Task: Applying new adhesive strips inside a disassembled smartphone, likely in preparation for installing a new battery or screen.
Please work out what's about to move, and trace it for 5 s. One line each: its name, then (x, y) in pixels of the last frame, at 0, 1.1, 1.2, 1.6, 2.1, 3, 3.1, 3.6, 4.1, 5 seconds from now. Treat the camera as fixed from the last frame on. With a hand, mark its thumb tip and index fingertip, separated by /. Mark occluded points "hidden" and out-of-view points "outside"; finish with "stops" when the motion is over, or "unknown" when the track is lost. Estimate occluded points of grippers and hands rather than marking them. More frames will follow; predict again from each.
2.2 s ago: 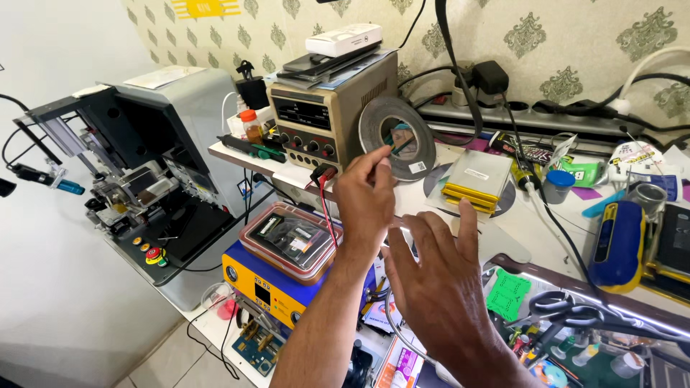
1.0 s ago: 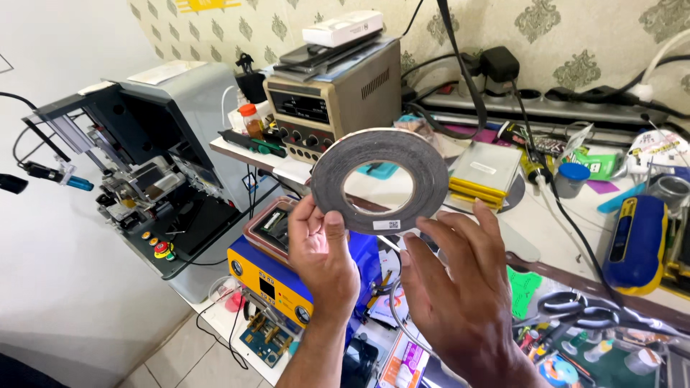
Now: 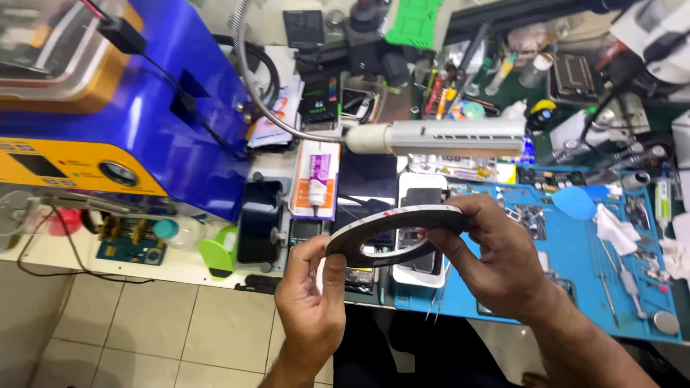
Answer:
grey roll of thin adhesive tape: (397, 232) (493, 297) (498, 299) (492, 281) (473, 302) (457, 347) (452, 352) (459, 358) (447, 364) (449, 361)
left hand: (338, 260)/(336, 240) (459, 289)/(462, 271) (463, 295)/(467, 285) (468, 284)/(473, 276) (451, 307)/(455, 302) (476, 323)/(475, 314) (470, 325)/(466, 324) (478, 367)/(482, 356) (458, 371)/(469, 358) (466, 368)/(463, 359)
right hand: (433, 236)/(437, 218) (513, 304)/(515, 292) (521, 307)/(523, 294) (514, 280)/(509, 267) (496, 305)/(499, 297) (505, 303)/(505, 307) (502, 313)/(502, 316) (514, 354)/(514, 359) (511, 359)/(510, 363) (530, 340)/(525, 348)

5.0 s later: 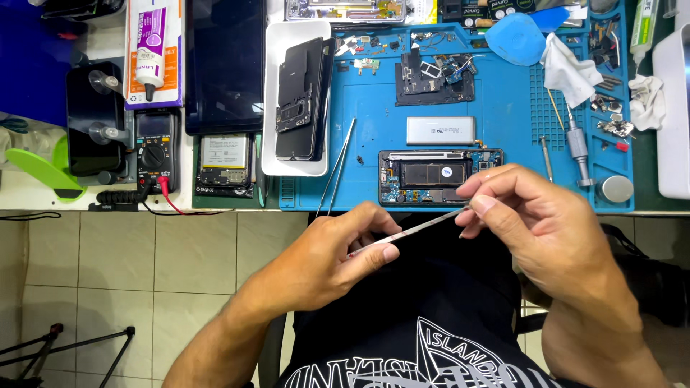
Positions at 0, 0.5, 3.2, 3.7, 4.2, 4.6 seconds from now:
grey roll of thin adhesive tape: (372, 246) (408, 130) (398, 154) stops
black-handled scissors: hidden hidden hidden hidden (361, 207) (422, 303)
left hand: (394, 249)/(395, 238) (437, 168)/(461, 134) unknown
right hand: (481, 201)/(473, 211) (570, 136)/(569, 144) unknown

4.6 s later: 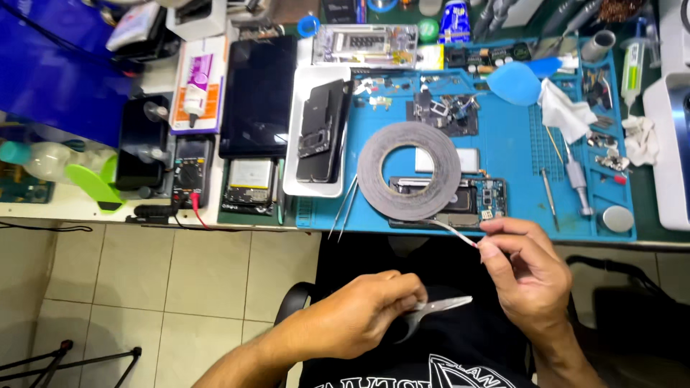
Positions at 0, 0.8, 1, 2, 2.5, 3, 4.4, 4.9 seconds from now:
grey roll of thin adhesive tape: (409, 170) (409, 170) (409, 170) (409, 170) (409, 170) (409, 170) (413, 128) (418, 128)
black-handled scissors: (423, 309) (397, 275) (405, 270) (411, 257) (409, 256) (410, 260) (367, 242) (394, 130)
short white adhesive tape strip: hidden hidden hidden hidden hidden (479, 197) hidden (442, 191)
left hand: (415, 300)/(417, 311) (403, 298)/(385, 292) (412, 291)/(408, 287) (417, 274)/(414, 276) (417, 272)/(411, 277) (413, 279)/(408, 282) (363, 260)/(346, 237) (389, 149)/(367, 137)
right hand: (487, 245)/(485, 245) (497, 240)/(474, 250) (505, 238)/(475, 251) (484, 244)/(477, 249) (485, 243)/(476, 250) (500, 226)/(502, 218) (437, 114)/(479, 59) (472, 190)/(472, 196)

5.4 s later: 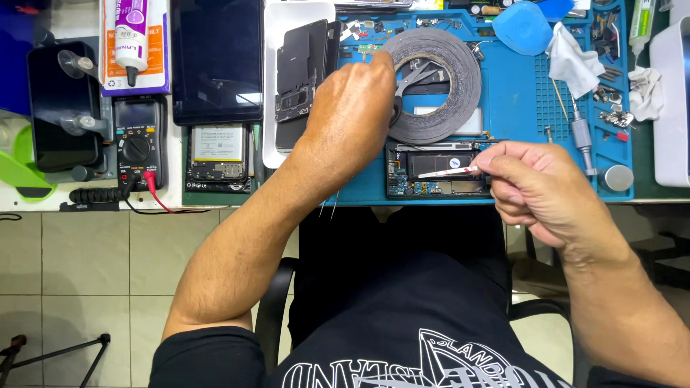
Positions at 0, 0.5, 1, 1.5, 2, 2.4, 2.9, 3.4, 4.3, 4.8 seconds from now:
left hand: (366, 105)/(375, 86) (377, 152)/(364, 157) (379, 185)/(375, 185) (378, 186)/(373, 184) (376, 181)/(403, 165) (392, 177)/(412, 162) (388, 175)/(410, 162) (391, 172)/(413, 164) (375, 172)/(399, 158) (375, 171)/(401, 157)
right hand: (483, 160)/(478, 170) (486, 161)/(479, 174) (477, 168)/(475, 176) (476, 168)/(475, 176) (476, 169)/(476, 178) stops

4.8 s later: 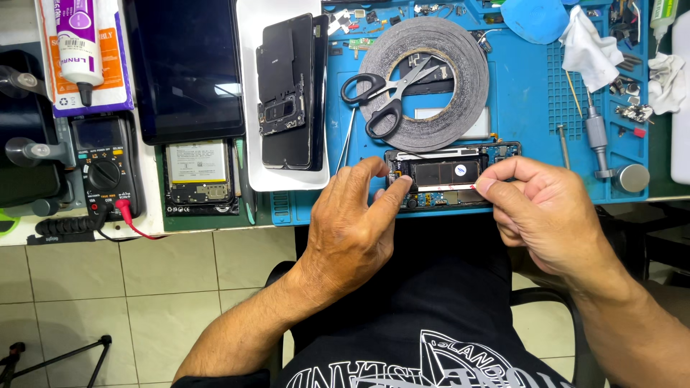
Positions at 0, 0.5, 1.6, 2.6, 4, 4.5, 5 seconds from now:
short white adhesive tape strip: (445, 188) (447, 187) (445, 186) (442, 187) (445, 188) (425, 187) (423, 186)
left hand: (374, 191)/(403, 176) (388, 192)/(413, 181) (391, 191)/(414, 181) (391, 192)/(412, 182) (390, 192)/(410, 183) (374, 191)/(400, 176) (373, 196)/(401, 175)
right hand: (481, 182)/(481, 189) (480, 181)/(478, 190) (482, 186)/(480, 194) (476, 185)/(482, 195) (484, 176)/(519, 187) (436, 188)/(477, 184) (429, 186)/(478, 187)

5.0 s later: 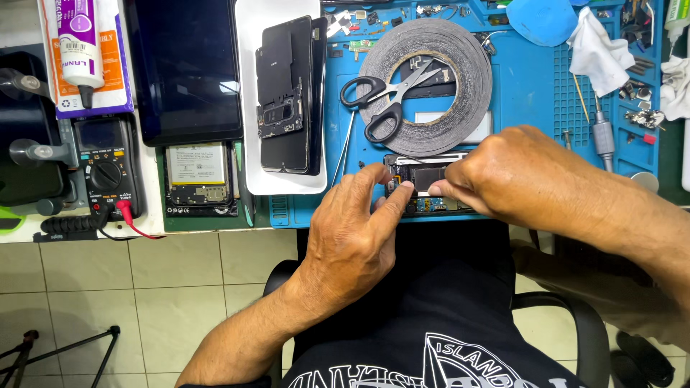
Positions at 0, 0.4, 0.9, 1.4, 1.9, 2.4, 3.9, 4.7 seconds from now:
black-handled scissors: (394, 91) (394, 91) (394, 91) (394, 91) (394, 91) (394, 91) (407, 82) (407, 281)
short white adhesive tape strip: (429, 193) (447, 194) (467, 193) stops
left hand: (377, 202)/(406, 182) (388, 203)/(418, 183) (430, 195)/(446, 190) (465, 175)/(484, 165) (417, 183)/(449, 180) (412, 170)/(436, 152) (382, 105)/(372, 98) (415, 316)/(403, 313)
right hand: (435, 190)/(485, 193) (478, 192)/(512, 195) (494, 178)/(548, 195) (507, 221)/(547, 210) (510, 221)/(553, 200) (515, 221)/(548, 181) (425, 171)/(434, 175) (494, 269)/(499, 274)

